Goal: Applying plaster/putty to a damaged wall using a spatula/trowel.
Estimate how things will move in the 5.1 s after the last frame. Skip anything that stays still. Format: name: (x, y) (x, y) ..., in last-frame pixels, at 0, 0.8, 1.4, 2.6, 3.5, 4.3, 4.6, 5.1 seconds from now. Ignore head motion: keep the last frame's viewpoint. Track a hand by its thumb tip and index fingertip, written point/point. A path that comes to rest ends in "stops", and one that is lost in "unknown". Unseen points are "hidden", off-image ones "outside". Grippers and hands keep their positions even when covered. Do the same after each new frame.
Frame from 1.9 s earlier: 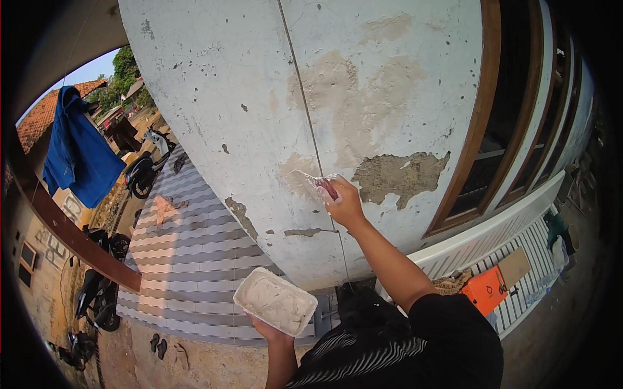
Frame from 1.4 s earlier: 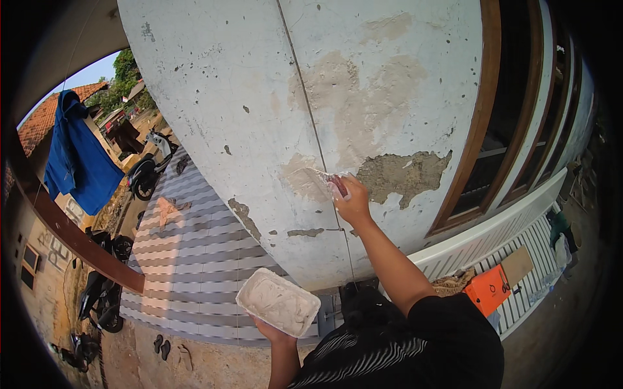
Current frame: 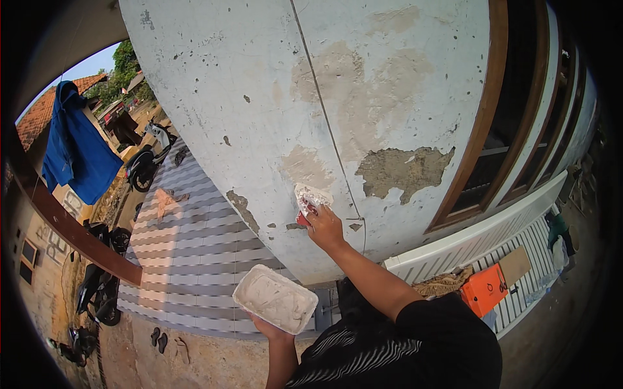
red-handled putty scraper: (310, 203) (305, 204) (335, 184) (324, 192) (327, 186) (296, 203) (319, 187) (319, 234)
right hand: (312, 222)/(307, 213) (315, 223)/(309, 211) (337, 196)/(336, 186) (331, 201)/(327, 192) (331, 196)/(329, 187) (297, 225)/(293, 214) (313, 213)/(311, 201) (322, 244)/(318, 235)

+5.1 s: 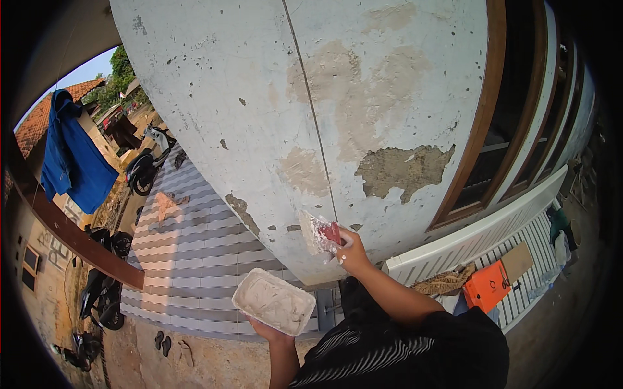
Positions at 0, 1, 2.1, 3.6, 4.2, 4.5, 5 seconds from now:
red-handled putty scraper: (321, 234) (341, 253) (263, 85) (236, 148) (282, 203) (303, 241) (301, 259)
white plastic tub of putty: (274, 301) (280, 265) (255, 289) (248, 303) (254, 290) (256, 287) (260, 281)
left hand: (243, 306)/(257, 282) (234, 288)/(250, 247) (225, 300)/(233, 272) (220, 314)/(225, 288) (221, 308)/(228, 276) unknown
right hand: (324, 244)/(320, 235) (346, 268)/(345, 261) (273, 100)/(276, 94) (254, 152)/(253, 148) (291, 211)/(293, 218) (311, 253)/(308, 257) (308, 272)/(309, 278)

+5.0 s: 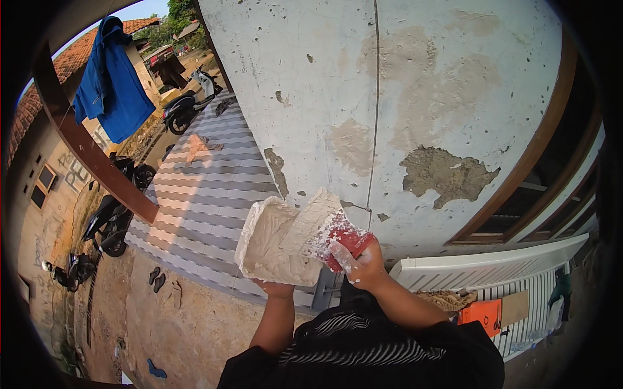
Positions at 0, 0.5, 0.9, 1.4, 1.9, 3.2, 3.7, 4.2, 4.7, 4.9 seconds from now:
red-handled putty scraper: (328, 232) (317, 242) (323, 234) (317, 242) (346, 195) (299, 111) (303, 129) (306, 179) (325, 102) (306, 58)
left hand: (234, 278)/(253, 234) (242, 266)/(266, 226) (236, 268)/(261, 229) (251, 267)/(267, 226) (248, 254)/(267, 221) (240, 260)/(259, 231) (240, 253)/(259, 224) (245, 249)/(265, 218) (244, 254)/(262, 225) (240, 257)/(257, 228)
right hand: (331, 247)/(330, 254) (325, 250)/(317, 251) (329, 249)/(322, 244) (323, 247)/(317, 240) (358, 204)/(354, 198) (327, 121)/(320, 115) (314, 140)/(316, 141) (317, 183)/(315, 183) (343, 121)/(340, 108) (330, 88)/(324, 70)

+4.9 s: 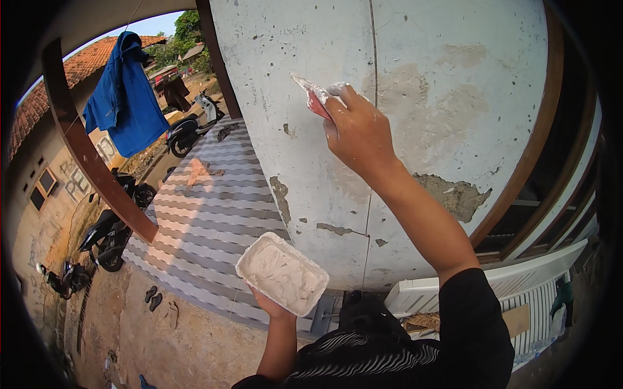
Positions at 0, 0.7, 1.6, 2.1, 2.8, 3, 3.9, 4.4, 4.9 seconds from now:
red-handled putty scraper: (313, 95) (311, 124) (297, 136) (297, 143) (299, 136) (301, 143) (321, 137) (298, 156) (315, 143)
right hand: (334, 123)/(329, 107) (329, 142)/(326, 131) (313, 157)/(309, 147) (292, 167)/(292, 162) (304, 157)/(302, 152) (305, 165)/(303, 159) (328, 146)/(330, 137) (307, 164)/(309, 157) (316, 161)/(316, 150)

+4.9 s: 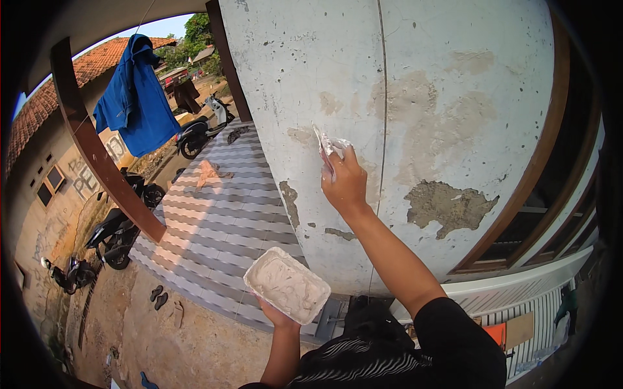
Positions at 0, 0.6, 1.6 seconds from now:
red-handled putty scraper: (326, 149) (295, 160) (300, 176)
right hand: (326, 167)/(327, 156) (293, 179)/(290, 169) (306, 193)/(302, 187)

